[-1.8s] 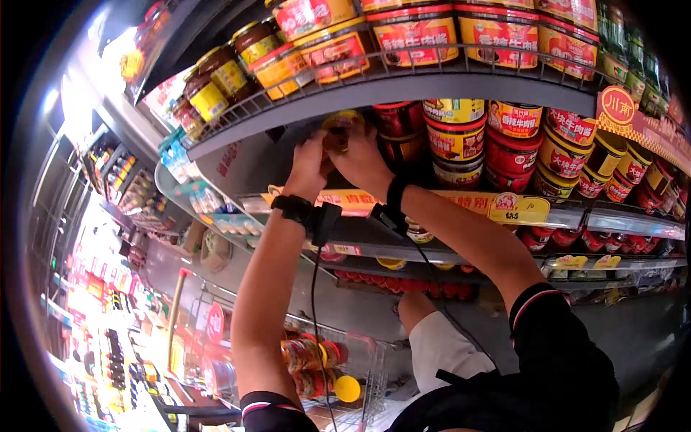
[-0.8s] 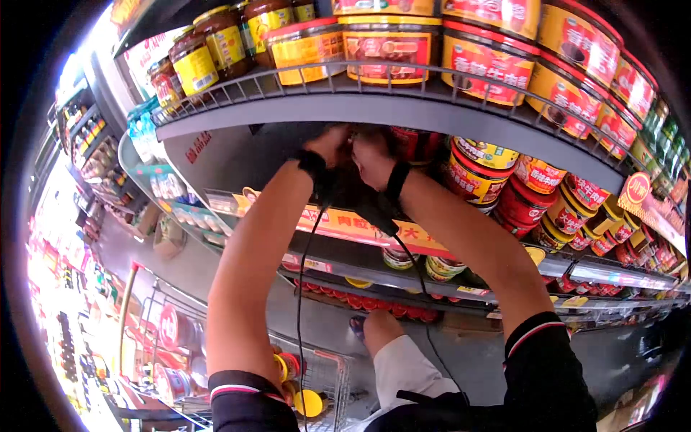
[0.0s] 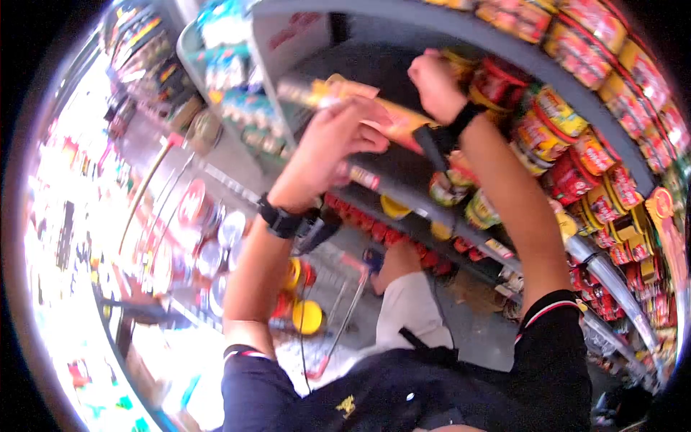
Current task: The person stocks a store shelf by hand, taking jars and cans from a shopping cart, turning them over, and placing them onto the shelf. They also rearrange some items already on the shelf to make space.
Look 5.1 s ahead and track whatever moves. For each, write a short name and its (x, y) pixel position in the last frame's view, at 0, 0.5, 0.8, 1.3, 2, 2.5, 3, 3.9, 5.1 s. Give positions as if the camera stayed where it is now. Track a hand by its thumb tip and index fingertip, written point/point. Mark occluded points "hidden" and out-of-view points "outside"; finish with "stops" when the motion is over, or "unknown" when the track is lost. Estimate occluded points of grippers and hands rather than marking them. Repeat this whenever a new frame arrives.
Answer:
clear jar with silver pull-tab lid: (234, 231) (234, 231) (256, 258) (259, 251) (254, 211) (402, 76) (439, 82) (448, 78) (453, 73)
left hand: (366, 107)/(383, 115) (285, 302)/(291, 298) (242, 300)/(244, 292) (243, 269)/(227, 271) (275, 254)/(231, 230) (433, 123)/(405, 77) (454, 99)/(445, 85) (472, 85)/(465, 75) (304, 302)/(312, 301)
right hand: (419, 71)/(417, 51) (296, 268)/(293, 255) (263, 270)/(264, 257) (253, 261)/(259, 250) (274, 240)/(278, 205) (435, 107)/(455, 80) (458, 107)/(466, 85) (462, 114)/(461, 100) (303, 304)/(310, 302)

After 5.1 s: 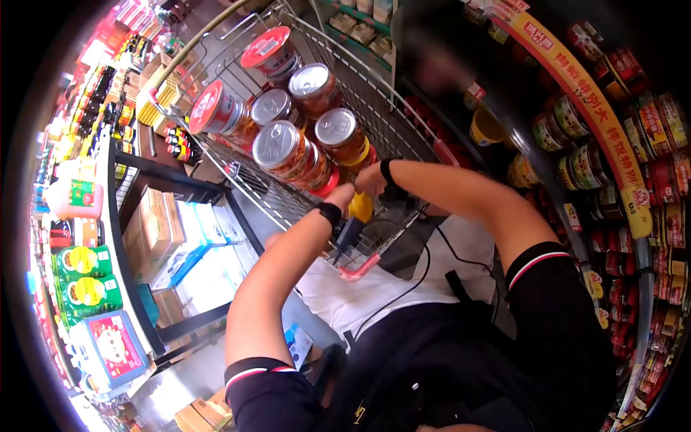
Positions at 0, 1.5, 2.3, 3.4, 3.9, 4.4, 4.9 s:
sauce tub with plain yellow lid: (361, 206) (598, 54) (597, 56) (586, 51) stops
left hand: (360, 188)/(369, 190) (590, 43)/(574, 19) (602, 61)/(593, 38) unknown
right hand: (356, 191)/(364, 193) (595, 88)/(635, 66) (606, 66)/(622, 60) unknown

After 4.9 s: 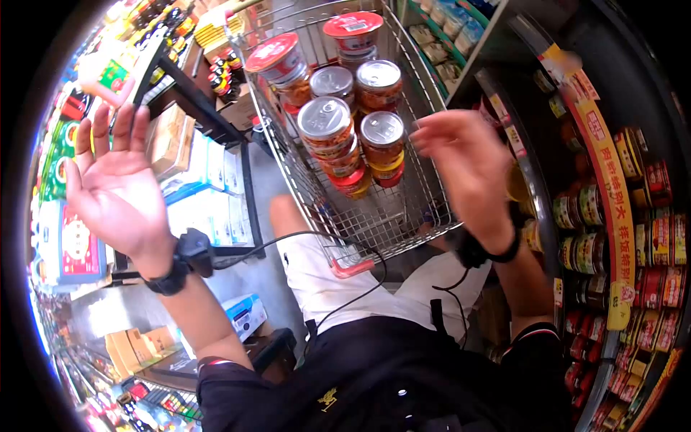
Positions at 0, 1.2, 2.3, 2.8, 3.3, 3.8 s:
large silver-lidded jar with red and white label: (327, 127) (326, 121) (600, 100) (660, 149) (651, 144) (656, 156)
left hand: (66, 177)/(82, 130) (320, 117)/(324, 109) (589, 139)/(585, 68) (658, 168)/(660, 136) (650, 153)/(648, 132) (608, 148)/(606, 134)
right hand: (442, 141)/(428, 124) (342, 123)/(347, 122) (626, 152)/(634, 132) (662, 173)/(677, 186) (656, 175)/(675, 181) (654, 174)/(669, 180)

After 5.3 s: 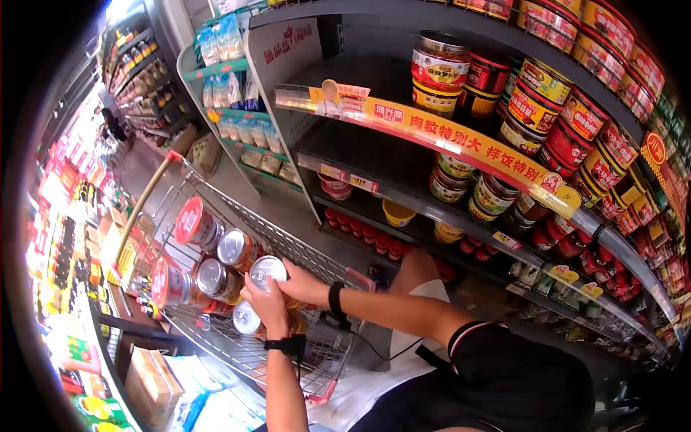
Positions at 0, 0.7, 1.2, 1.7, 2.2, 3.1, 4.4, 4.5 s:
silver-lidded jar of red pickles: (269, 276) (347, 116) (377, 53) (383, 64) (390, 76) (403, 63) (412, 57) (412, 57)
left hand: (268, 278)/(246, 274) (348, 159)/(307, 101) (374, 60)/(357, 34) (379, 61)/(373, 50) (382, 71)/(371, 62) (396, 61)/(390, 64) (253, 251)/(255, 248) (253, 267)/(257, 264)
right hand: (277, 281)/(275, 268) (359, 143)/(387, 98) (378, 58)/(405, 40) (377, 59)/(392, 45) (386, 76)/(400, 59) (395, 72)/(393, 64) (284, 233)/(278, 229) (278, 258)/(272, 254)

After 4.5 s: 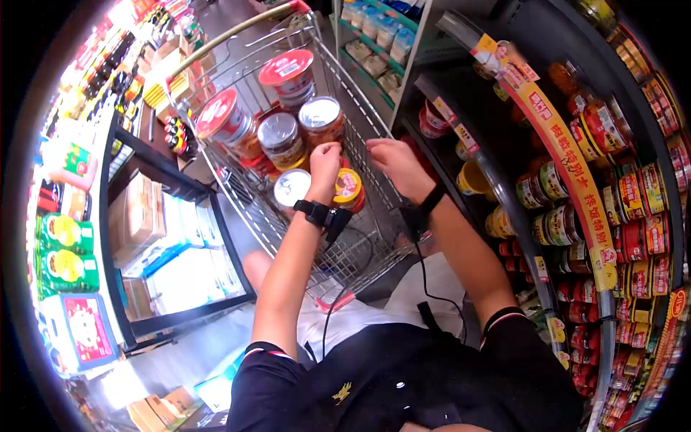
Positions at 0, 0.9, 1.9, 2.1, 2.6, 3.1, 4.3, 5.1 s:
sauce jar with printed yellow lid: (345, 186) (342, 188) (385, 129) (487, 83) (564, 69) (556, 85) stops
left hand: (336, 146)/(341, 146) (341, 183)/(341, 186) (385, 153)/(365, 140) (482, 115)/(461, 80) (565, 63)/(556, 61) (550, 75)/(548, 71) (422, 139)/(426, 129) (286, 188)/(295, 184)
right hand: (374, 152)/(368, 146) (349, 188)/(348, 187) (400, 149)/(421, 120) (507, 123)/(535, 99) (568, 88)/(582, 84) (562, 99)/(569, 91) (485, 103)/(473, 101) (308, 188)/(308, 191)

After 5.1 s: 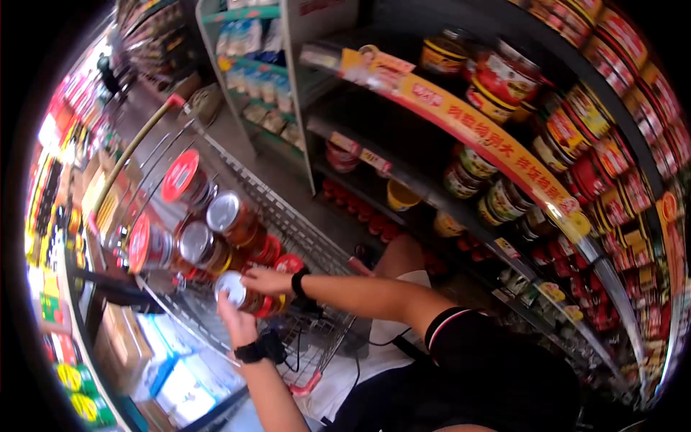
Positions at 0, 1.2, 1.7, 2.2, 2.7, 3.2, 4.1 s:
silver-lidded jar with green and white label: (236, 292) (245, 271) (244, 265) (300, 88) (430, 19) (439, 32) (451, 35)
left hand: (223, 288)/(231, 279) (246, 278)/(237, 271) (246, 275)/(235, 264) (292, 127)/(259, 93) (429, 22)/(416, 10) (441, 27)/(428, 21) (444, 41)/(449, 39)
right hand: (241, 280)/(245, 281) (248, 270)/(257, 256) (251, 267)/(257, 251) (324, 138)/(369, 70) (445, 38)/(474, 21) (449, 41)/(483, 31) (433, 65)/(454, 40)

